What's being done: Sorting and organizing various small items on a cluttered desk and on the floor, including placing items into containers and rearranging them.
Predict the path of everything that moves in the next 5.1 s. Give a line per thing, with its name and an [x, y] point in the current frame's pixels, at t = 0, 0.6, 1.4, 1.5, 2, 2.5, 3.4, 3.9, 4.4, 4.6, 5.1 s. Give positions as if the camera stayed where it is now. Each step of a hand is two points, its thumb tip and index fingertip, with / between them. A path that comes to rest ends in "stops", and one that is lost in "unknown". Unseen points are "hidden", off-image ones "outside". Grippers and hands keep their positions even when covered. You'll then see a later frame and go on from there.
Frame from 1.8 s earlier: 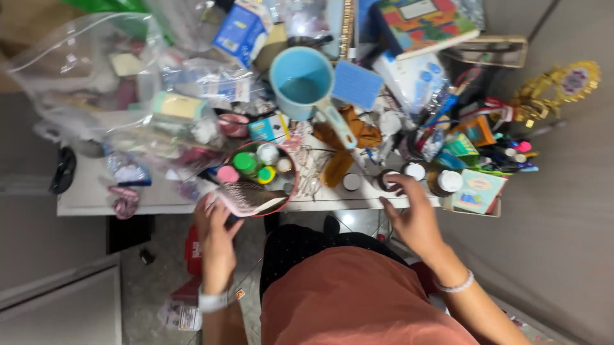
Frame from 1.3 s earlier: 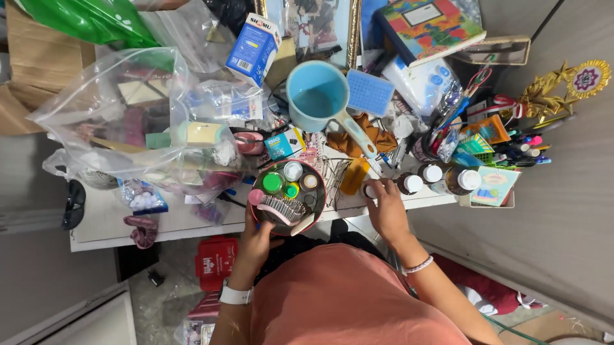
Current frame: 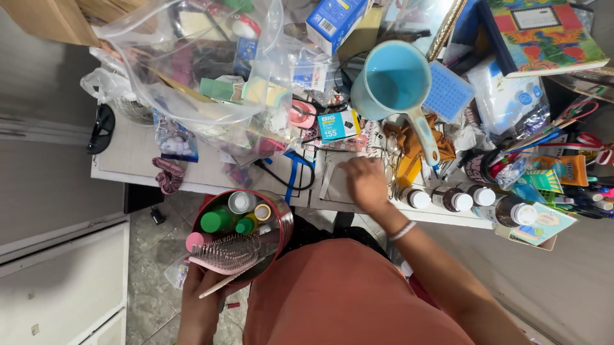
round red tin with bottles and hairbrush: [240, 235] [237, 227] [242, 216] [243, 215] [260, 206] [349, 176] [393, 191] stops
white nail file: [327, 180] [327, 180] [327, 180] [327, 180] [333, 196] [426, 166] [436, 180] [443, 183] [462, 194] [473, 197] [505, 218]
small white cotton wad: hidden hidden hidden hidden hidden hidden [432, 101] [445, 162] [487, 170] [496, 172] [522, 194]
left hand: [223, 260]/[222, 249] [218, 247]/[218, 236] [219, 239]/[224, 216] [219, 240]/[222, 217] [240, 224]/[242, 212] [336, 199]/[311, 170] [433, 106]/[433, 97] [446, 171]/[446, 160] [483, 177]/[481, 164] [499, 179]/[492, 168] [523, 203]/[520, 206]
right hand: [360, 172]/[338, 168] [360, 151]/[357, 148] [280, 41]/[278, 37] [236, 42]/[233, 23] [339, 198]/[338, 188] [414, 182]/[426, 173] [419, 195]/[433, 175] [439, 194]/[430, 166] [444, 201]/[428, 180] [457, 208]/[442, 182] [486, 230]/[476, 204]

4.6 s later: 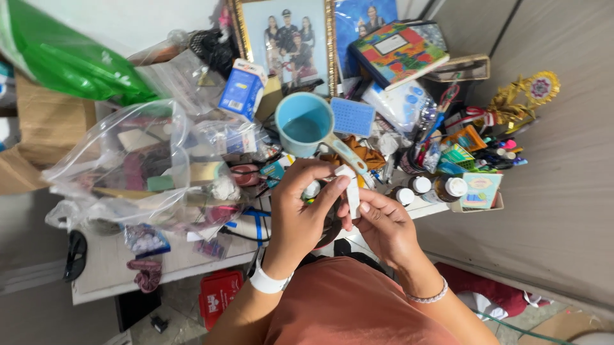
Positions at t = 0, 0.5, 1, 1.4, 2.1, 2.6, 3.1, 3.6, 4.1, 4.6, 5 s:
white nail file: [352, 195] [395, 199] [398, 188] [391, 194] [344, 185] [388, 184] [433, 183] [450, 194] [391, 179] [440, 168] [504, 187]
small white cotton wad: [343, 172] [382, 179] [376, 175] [374, 184] hidden hidden hidden hidden hidden hidden hidden
orange cloth: [361, 153] [361, 153] [361, 153] [361, 153] [349, 155] [383, 167] [422, 202] [431, 209] [390, 179] [393, 168] [396, 160]
left hand: [346, 176]/[342, 171] [385, 186]/[387, 188] [378, 180]/[371, 181] [377, 187]/[371, 190] [341, 194]/[334, 171] [369, 188]/[379, 169] [408, 193]/[408, 182] [434, 197]/[432, 186] [355, 178]/[327, 163] [438, 173]/[433, 162] [434, 160]/[449, 142]
right hand: [362, 206]/[346, 190] [395, 214]/[380, 197] [405, 203]/[394, 186] [393, 206]/[381, 190] [370, 160]/[373, 155] [369, 189]/[378, 185] [418, 215]/[421, 211] [420, 217]/[435, 219] [391, 179]/[402, 177] [415, 187]/[418, 163] [495, 187]/[509, 172]

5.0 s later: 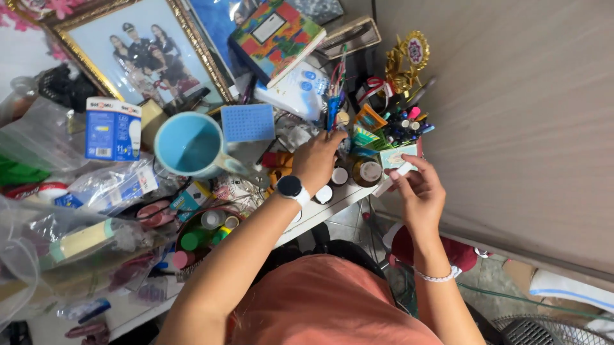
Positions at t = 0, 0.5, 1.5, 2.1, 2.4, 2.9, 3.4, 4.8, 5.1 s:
small blue and white plastic packet: [341, 145] [347, 142] [230, 154] [259, 137] [278, 138] [277, 155] stops
bunch of pens and scissors: [335, 101] [335, 101] [316, 113] [333, 106] [362, 100] [379, 111] [384, 119] [347, 114] [341, 117]
left hand: [336, 154]/[345, 132] [333, 140]/[346, 132] [212, 152]/[207, 149] [255, 136]/[248, 129] [268, 137]/[270, 126] [334, 157]/[323, 133] [332, 136]/[339, 128] [335, 133]/[336, 118] [331, 141]/[332, 126]
right hand: [394, 173]/[404, 155] [391, 174]/[400, 168] [333, 139]/[332, 132] [326, 132]/[341, 104] [347, 122]/[357, 121] [356, 127]/[360, 118] [355, 137]/[359, 135] [359, 163]/[357, 156] [364, 193]/[358, 187]

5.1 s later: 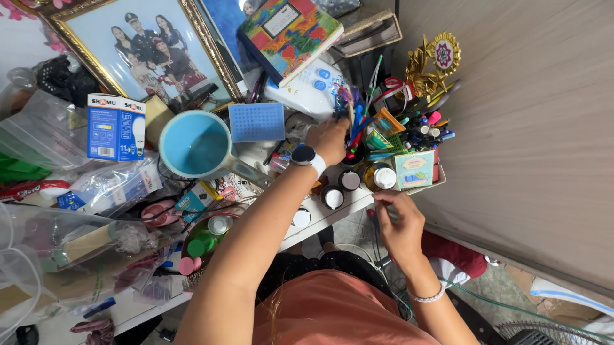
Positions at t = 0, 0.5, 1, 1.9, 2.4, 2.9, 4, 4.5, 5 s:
orange cloth: [292, 180] [292, 180] [292, 180] [276, 196] [319, 163] [379, 252] [289, 24] [293, 47] [166, 233]
colorful notebook: [290, 34] [290, 34] [290, 34] [290, 34] [290, 34] [290, 34] [281, 39] [261, 77] [253, 127]
bunch of pens and scissors: [356, 117] [334, 129] stops
left hand: [344, 143]/[346, 126] [315, 173]/[310, 143] [194, 293]/[186, 276] [160, 303]/[170, 283] [261, 314]/[263, 303] [291, 192]/[292, 193] [237, 291]/[242, 260] [228, 182]/[214, 160] [185, 186]/[223, 153]
right hand: [380, 201]/[373, 196] [359, 166]/[353, 156] [328, 171]/[320, 164] [281, 210]/[296, 179] [375, 150]/[365, 136] [415, 220]/[401, 207] [297, 47]/[309, 15] [304, 61]/[306, 34] [211, 230]/[175, 195]

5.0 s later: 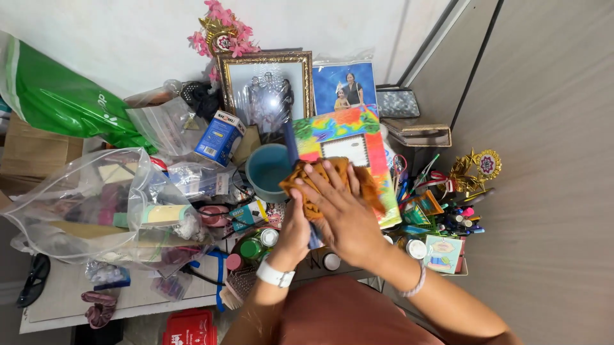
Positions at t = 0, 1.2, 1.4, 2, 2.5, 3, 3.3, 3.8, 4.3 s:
orange cloth: [326, 189] [342, 157] [314, 184] [254, 200] [299, 177] [365, 172] [349, 145] [326, 230] [334, 214]
colorful notebook: [345, 163] [279, 200] [270, 199] [251, 210] [213, 215] [287, 176] [308, 187] [254, 185] [187, 153]
left hand: [289, 184]/[314, 175] [247, 212]/[250, 201] [238, 214]/[235, 200] [209, 232]/[217, 218] [156, 242]/[179, 224] [257, 171]/[241, 168] [275, 174]/[269, 168] [213, 171]/[218, 171] [167, 145]/[152, 141]
right hand: [309, 216]/[295, 183] [341, 180]/[326, 155] [341, 185]/[331, 160] [246, 215]/[214, 189] [290, 182]/[289, 134] [367, 170]/[331, 173] [302, 166]/[310, 120] [331, 231]/[320, 202] [340, 206]/[323, 194]

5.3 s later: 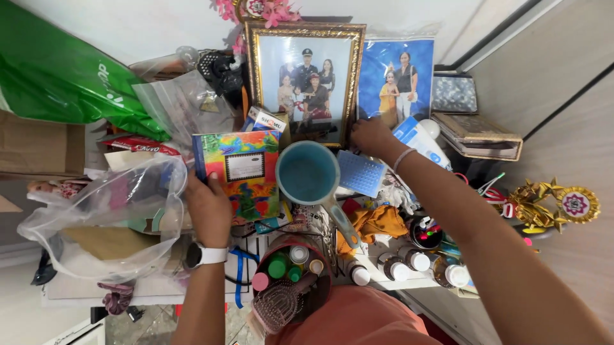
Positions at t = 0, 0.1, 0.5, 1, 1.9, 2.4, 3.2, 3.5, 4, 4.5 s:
pink pen: hidden hidden [377, 114] [449, 241] [514, 261] hidden hidden hidden hidden hidden
black pen: hidden hidden [382, 114] [431, 259] [472, 325] [471, 323] [519, 260] hidden hidden hidden
white and blue facial cotton pack: [422, 142] [422, 142] [422, 142] [422, 142] [422, 142] [422, 142] [408, 158] [422, 140] [405, 230] [422, 251]
left hand: [212, 174]/[195, 167] [213, 175]/[194, 165] [266, 203]/[250, 171] [449, 255]/[434, 247] [478, 335]/[491, 314] [467, 331]/[472, 302] [392, 149]/[379, 137] [392, 133]/[369, 123] [382, 229]/[360, 185] [412, 256]/[448, 250]
right hand: [354, 142]/[358, 141] [357, 141]/[359, 143] [387, 134]/[387, 124] [432, 266]/[422, 266] [516, 259]/[512, 254] [488, 333]/[485, 319] [521, 267]/[519, 248] [535, 270]/[546, 256] [444, 221]/[459, 203] [455, 239]/[469, 239]

